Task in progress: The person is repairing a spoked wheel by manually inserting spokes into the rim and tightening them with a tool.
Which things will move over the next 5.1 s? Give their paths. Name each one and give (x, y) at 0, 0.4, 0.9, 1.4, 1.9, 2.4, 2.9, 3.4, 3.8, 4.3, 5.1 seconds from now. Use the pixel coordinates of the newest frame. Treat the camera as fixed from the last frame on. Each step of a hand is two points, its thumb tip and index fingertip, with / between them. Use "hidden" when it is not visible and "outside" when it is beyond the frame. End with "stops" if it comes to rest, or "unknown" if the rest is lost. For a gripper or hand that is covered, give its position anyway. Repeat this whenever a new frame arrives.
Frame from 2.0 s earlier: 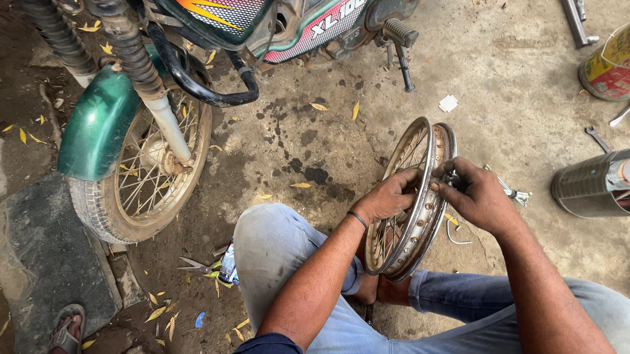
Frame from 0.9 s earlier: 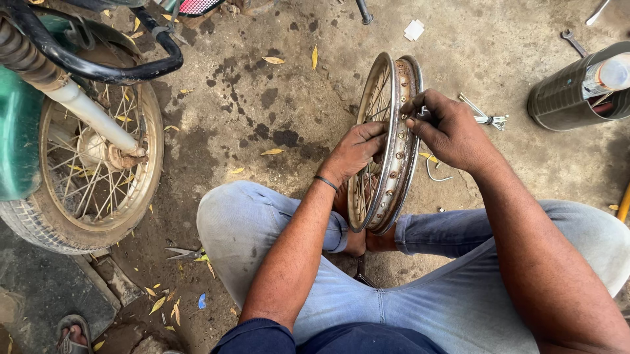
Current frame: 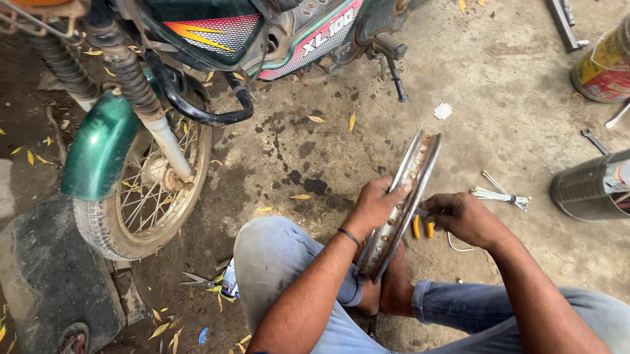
spoked metal wheel rim: (399, 206) (402, 205) (398, 208) (392, 203) (388, 196) (392, 201) (404, 206) (396, 204) (387, 196) (393, 205) (394, 207)
small metal spoke wrench: (423, 211) (430, 200) hidden hidden hidden hidden hidden hidden hidden hidden hidden
left hand: (407, 188)/(408, 191) (412, 190)/(400, 210) (408, 188)/(410, 194) (396, 179)/(400, 190) (392, 171)/(399, 178) (398, 175)/(403, 180) (413, 185)/(416, 193) (404, 179)/(409, 189) (385, 172)/(386, 183) (408, 188)/(414, 193) (406, 185)/(402, 199)
right hand: (432, 210)/(423, 203) (427, 203)/(422, 198) (432, 190)/(432, 193) (421, 207)/(427, 211) (405, 218)/(412, 218) (420, 189)/(425, 199) (432, 167)/(432, 165) (435, 180)/(437, 188) (403, 213)/(401, 232) (433, 167)/(424, 176) (437, 164)/(430, 171)

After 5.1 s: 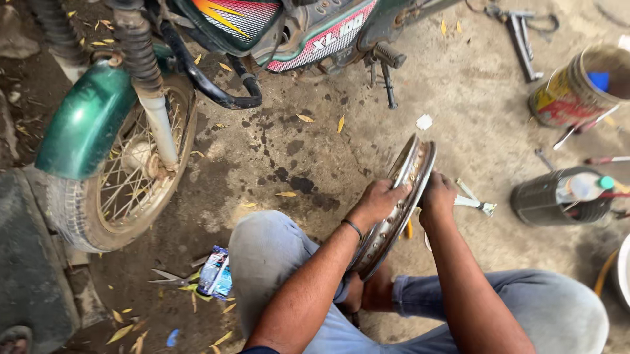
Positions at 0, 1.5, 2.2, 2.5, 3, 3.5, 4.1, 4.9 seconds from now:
spoked metal wheel rim: (396, 209) (411, 207) (404, 203) (401, 207) (408, 207) (401, 201) (399, 201) (406, 215)
small metal spoke wrench: hidden hidden (420, 204) (414, 218) hidden hidden (417, 211) hidden
left hand: (408, 188)/(402, 202) (417, 188)/(415, 197) (406, 186)/(406, 196) (405, 186)/(402, 201) (410, 187)/(406, 198) (402, 182)/(408, 190) (403, 183)/(404, 193) (409, 191)/(404, 204)
right hand: (436, 170)/(429, 176) (441, 173)/(433, 180) (433, 191)/(421, 209) (427, 216)/(417, 231) (413, 236)/(404, 257) (417, 211)/(414, 233) (420, 202)/(412, 222) (416, 236)/(408, 254)

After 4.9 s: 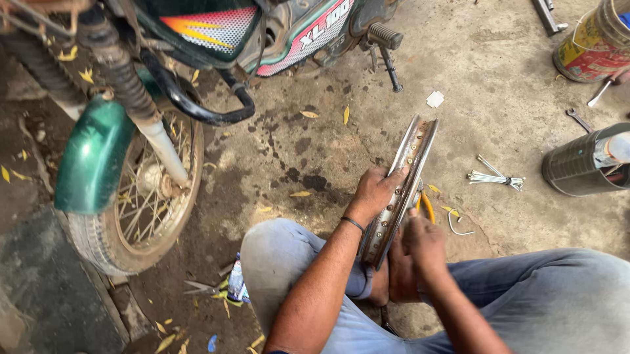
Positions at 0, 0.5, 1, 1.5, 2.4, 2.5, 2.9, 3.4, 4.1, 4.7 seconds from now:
spoked metal wheel rim: (400, 193) (384, 182) (397, 193) (394, 190) (397, 180) (401, 168) (407, 168) (404, 169) (403, 187) (396, 189)
left hand: (400, 169)/(397, 182) (391, 162)/(393, 172) (403, 167)/(406, 175) (403, 165)/(403, 178) (394, 165)/(389, 164) (391, 164)/(386, 168) (397, 160)/(399, 176) (406, 155)/(409, 174) (408, 166)/(402, 185) (399, 187)/(402, 190)
right hand: (412, 214)/(406, 232) (418, 183)/(410, 202) (427, 151)/(422, 161) (429, 157)/(423, 161) (427, 183)/(426, 187) (429, 185)/(427, 189) (424, 196)/(425, 196) (400, 183)/(407, 180) (404, 188)/(410, 179) (418, 192)/(420, 186)

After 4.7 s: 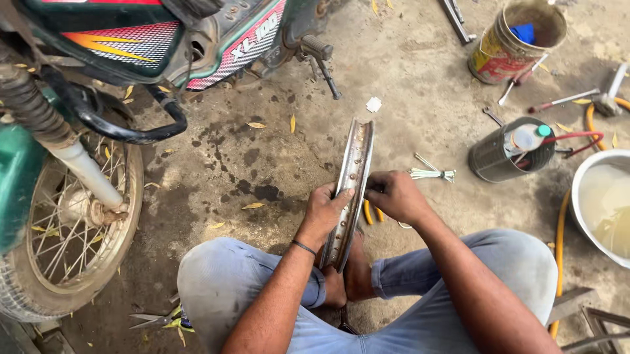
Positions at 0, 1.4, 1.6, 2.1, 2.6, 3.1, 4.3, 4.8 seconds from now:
right hand: (367, 196)/(369, 190) (365, 213)/(364, 212) (378, 192)/(379, 185) (379, 199)/(378, 193) (369, 208)/(370, 207) (349, 219)/(347, 216) (363, 213)/(355, 199) (379, 187)/(384, 182)

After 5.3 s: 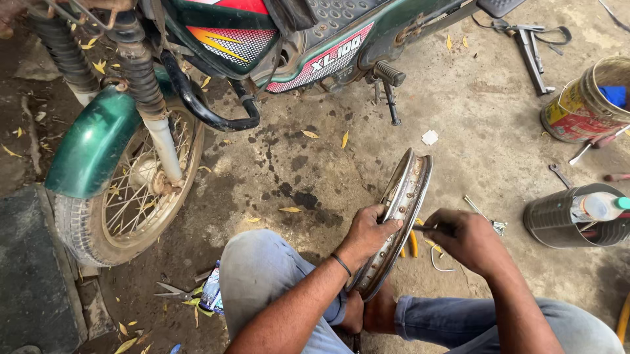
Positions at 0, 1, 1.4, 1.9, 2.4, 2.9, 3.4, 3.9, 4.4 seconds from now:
small metal spoke wrench: (423, 228) hidden hidden hidden hidden hidden (419, 215) (422, 215) (425, 215)
right hand: (432, 232)/(430, 224) (402, 244)/(401, 245) (391, 250)/(386, 248) (389, 251)/(385, 250) (405, 242)/(404, 240) (419, 233)/(421, 234) (426, 223)/(427, 216) (400, 248)/(394, 245) (427, 219)/(427, 214)

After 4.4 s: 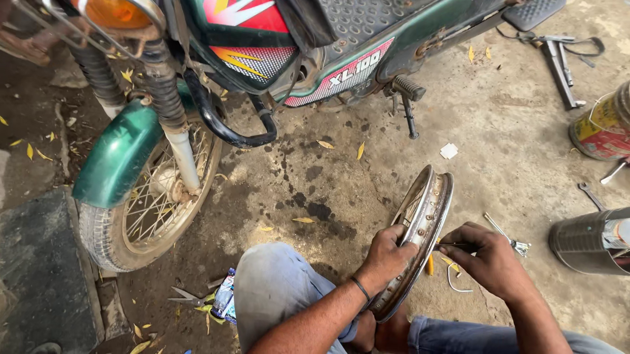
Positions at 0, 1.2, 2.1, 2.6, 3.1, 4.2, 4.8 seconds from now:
right hand: (447, 251)/(447, 245) (448, 253)/(447, 248) (414, 271)/(414, 267) (412, 268)/(408, 265) (427, 270)/(427, 265) (435, 245)/(436, 239) (432, 252)/(430, 250)

